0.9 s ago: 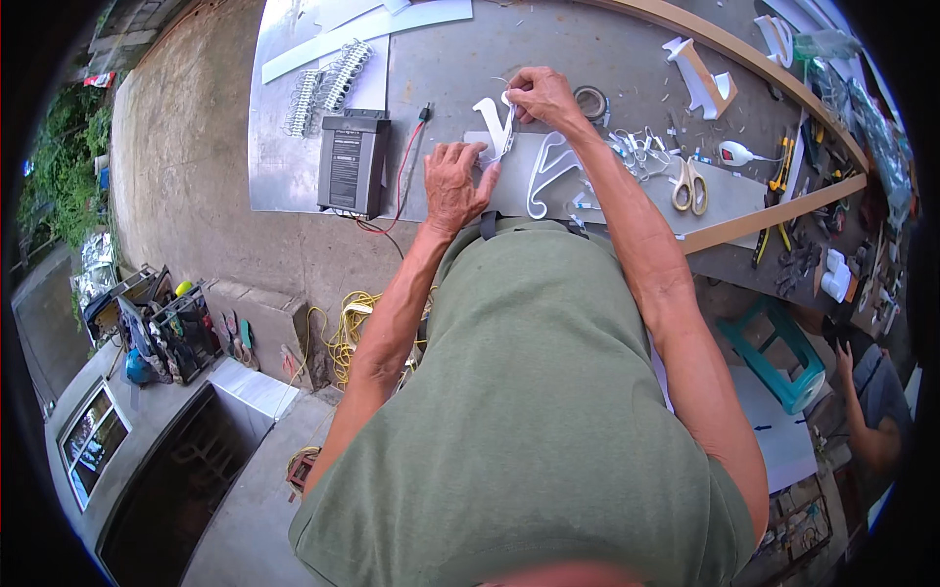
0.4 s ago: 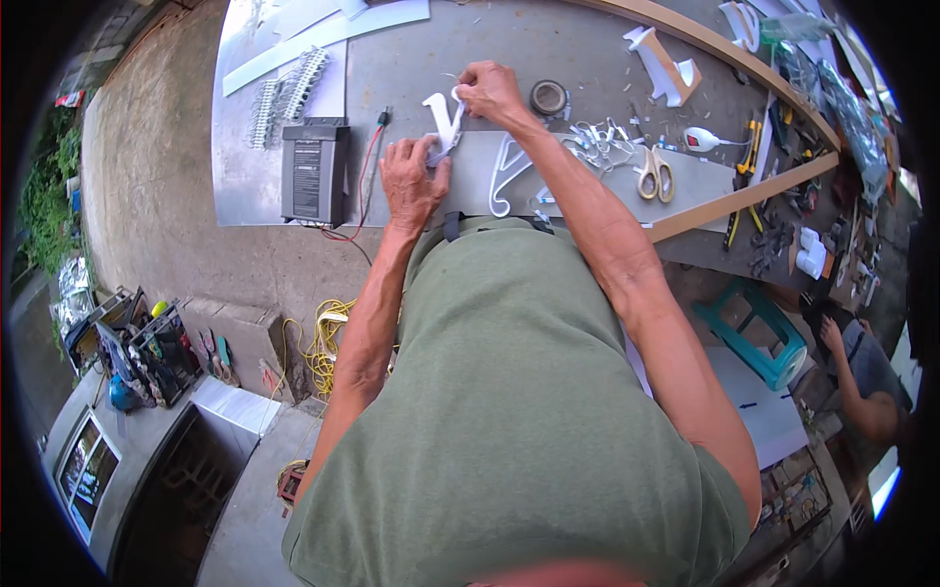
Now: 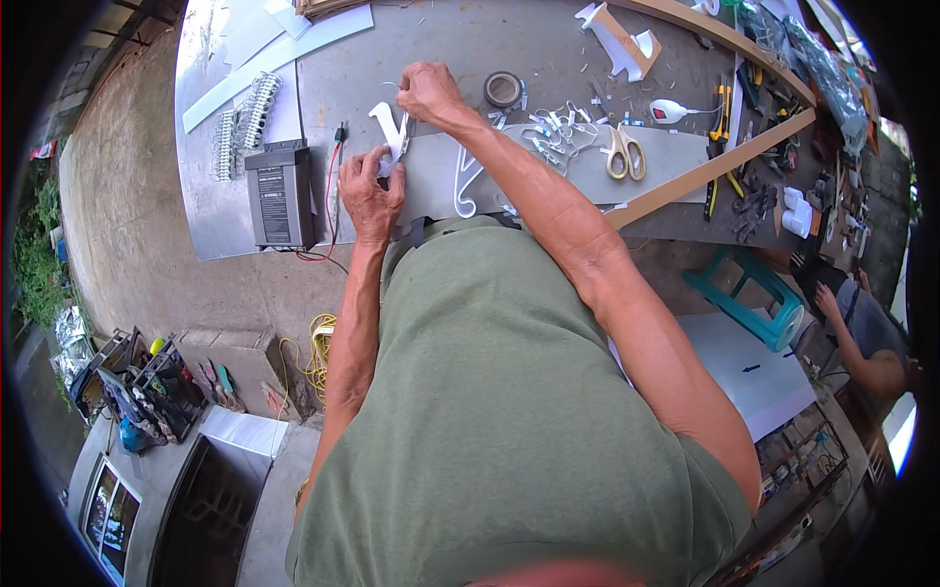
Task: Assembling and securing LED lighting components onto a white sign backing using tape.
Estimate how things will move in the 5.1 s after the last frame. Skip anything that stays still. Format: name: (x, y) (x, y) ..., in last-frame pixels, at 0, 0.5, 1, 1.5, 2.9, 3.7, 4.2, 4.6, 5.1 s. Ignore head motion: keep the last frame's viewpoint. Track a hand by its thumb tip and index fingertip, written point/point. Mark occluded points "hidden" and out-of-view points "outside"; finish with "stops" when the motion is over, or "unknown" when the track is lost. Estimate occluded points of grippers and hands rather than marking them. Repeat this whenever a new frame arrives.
small white LED strip with wires: (404, 128) (403, 130) (410, 121) (414, 116) (450, 129) (456, 134) (446, 140) (448, 140) (455, 142)
left hand: (399, 169)/(388, 150) (397, 168)/(386, 150) (404, 167)/(389, 149) (418, 137)/(406, 130) (436, 160)/(435, 159) (450, 169)/(441, 161) (451, 177)/(443, 165) (448, 180)/(444, 166) (447, 197)/(447, 181)
right hand: (407, 92)/(408, 90) (409, 95)/(409, 93) (412, 93)/(413, 95) (413, 95)/(416, 92) (445, 152)/(444, 149) (455, 160)/(453, 159) (456, 169)/(455, 161) (456, 169)/(455, 163) (455, 149)/(455, 150)

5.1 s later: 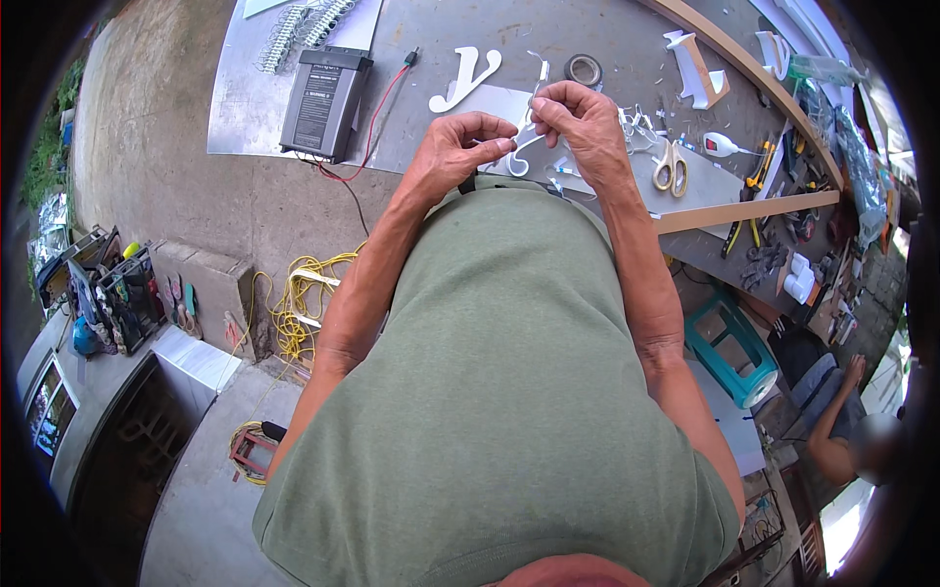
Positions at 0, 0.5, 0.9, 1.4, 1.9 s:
small white LED strip with wires: (535, 97) (489, 85) stops
left hand: (510, 146)/(510, 134) (467, 113)/(465, 110) (458, 104)/(451, 101) (458, 102)/(452, 97) (451, 115)/(447, 102)
right hand: (535, 102)/(532, 105) (506, 67)/(500, 71) (516, 50)/(515, 46) (507, 63)/(505, 54) (509, 65)/(505, 58)

